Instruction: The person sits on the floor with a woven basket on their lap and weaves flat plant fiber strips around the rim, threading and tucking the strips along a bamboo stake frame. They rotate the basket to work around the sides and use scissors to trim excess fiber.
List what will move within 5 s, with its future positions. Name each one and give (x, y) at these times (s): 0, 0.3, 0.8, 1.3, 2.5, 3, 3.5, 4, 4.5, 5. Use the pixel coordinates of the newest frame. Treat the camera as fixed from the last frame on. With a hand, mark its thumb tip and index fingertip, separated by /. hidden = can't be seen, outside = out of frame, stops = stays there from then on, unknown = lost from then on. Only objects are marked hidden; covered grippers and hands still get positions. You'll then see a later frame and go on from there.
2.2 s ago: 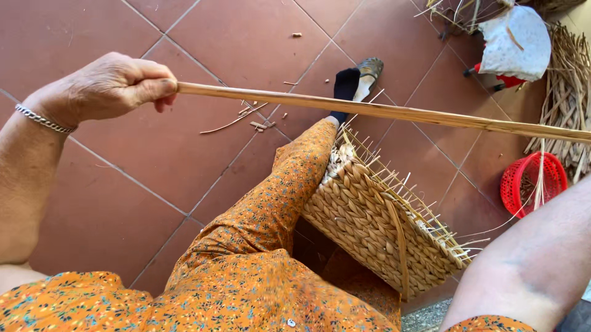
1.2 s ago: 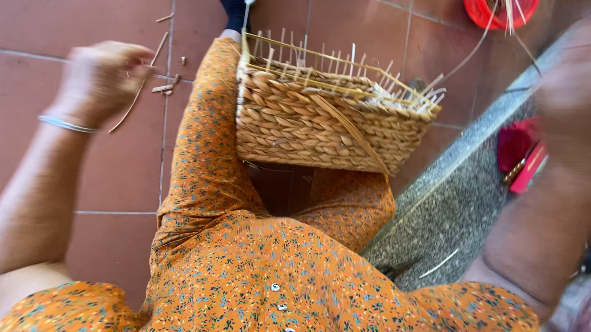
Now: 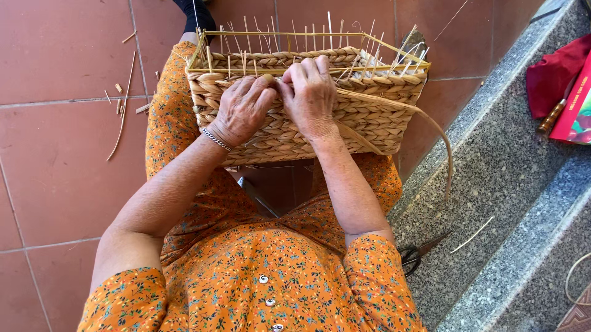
long flat fiber strip: (402, 106) (392, 120) (400, 115) (401, 114) (389, 132) (394, 124) (397, 122) (419, 112) (391, 118) (390, 129)
golden flat fiber strip: (358, 138) (358, 138) (369, 142) (385, 129) (385, 120) (393, 116) (399, 112) (414, 107) (402, 112) (392, 123)
left hand: (267, 99)/(269, 94) (271, 77)/(273, 71) (270, 77)/(279, 64) (281, 83)/(292, 73) (286, 70)/(282, 65) (285, 71)/(289, 59) (289, 71)/(302, 65) (292, 100)/(300, 81) (296, 88)/(295, 78) (295, 71)/(291, 70)
right hand: (278, 81)/(289, 80) (296, 87)/(295, 82) (306, 108)/(312, 102) (309, 98)/(315, 89) (301, 92)/(314, 92) (313, 110)/(323, 101) (319, 103)/(328, 95) (310, 73)/(320, 74) (309, 75)/(323, 73) (307, 88)/(323, 94)

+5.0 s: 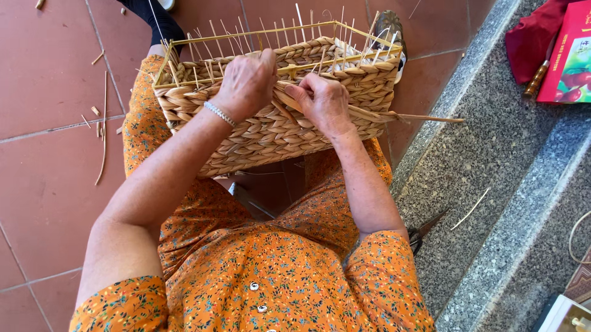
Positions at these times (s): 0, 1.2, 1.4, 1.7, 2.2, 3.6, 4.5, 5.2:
woven rectangular basket: (277, 103) (296, 106) (298, 109) (299, 111) (307, 114) (282, 124) (286, 126) (271, 122)
long flat fiber strip: (374, 115) (376, 101) (376, 101) (376, 101) (384, 108) (377, 115) stops
golden flat fiber strip: (365, 113) (348, 114) (377, 117) (396, 153) (292, 64) (237, 62) (319, 56) (361, 50)
left hand: (270, 70)/(266, 70) (282, 81)/(277, 75) (286, 83)/(285, 76) (287, 87)/(287, 80) (295, 96)/(299, 88) (254, 80)/(244, 82) (306, 86)/(299, 85) (305, 99)/(302, 88)
right hand: (284, 86)/(301, 89) (383, 130)/(386, 127) (450, 130)/(451, 125) (448, 129)/(455, 113) (296, 108)/(298, 94) (287, 118)/(294, 97) (289, 112)/(292, 109) (298, 120)/(301, 103)

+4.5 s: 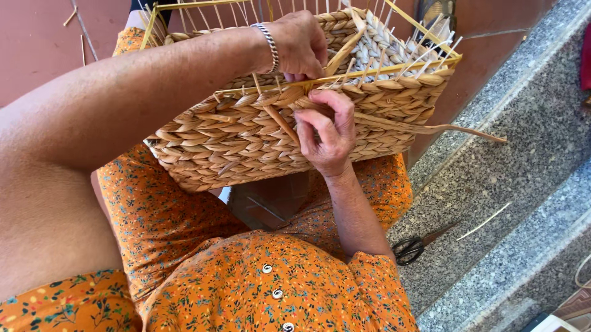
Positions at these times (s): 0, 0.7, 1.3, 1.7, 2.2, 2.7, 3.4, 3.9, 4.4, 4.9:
woven rectangular basket: (295, 106) (279, 100) (271, 90) (278, 90) (279, 82) (286, 79) (313, 80) (308, 82) (288, 77) (255, 77)
long flat fiber strip: (406, 127) (407, 128) (408, 129) (381, 127) (381, 127) (381, 127) (381, 127) (381, 127) (381, 127) (358, 157)
golden flat fiber strip: (344, 51) (420, 60) (360, 87) (364, 197) (363, 168) (362, 165) (356, 149) stops
left hand: (323, 74)/(315, 72) (320, 90)/(319, 74) (308, 49)/(306, 47) (257, 79)/(267, 55) (291, 68)/(294, 58) (305, 59)/(294, 56) (198, 85)/(197, 76) (56, 120)/(45, 102) (181, 103)/(139, 66) (152, 58)/(114, 18)
right hand: (299, 112)/(302, 113) (309, 119)/(315, 104) (334, 99)/(356, 75) (336, 89)/(343, 80) (327, 115)/(342, 121) (359, 121)/(370, 127) (447, 115)/(462, 104) (429, 116)/(451, 104) (400, 104)/(401, 94) (360, 157)/(383, 145)

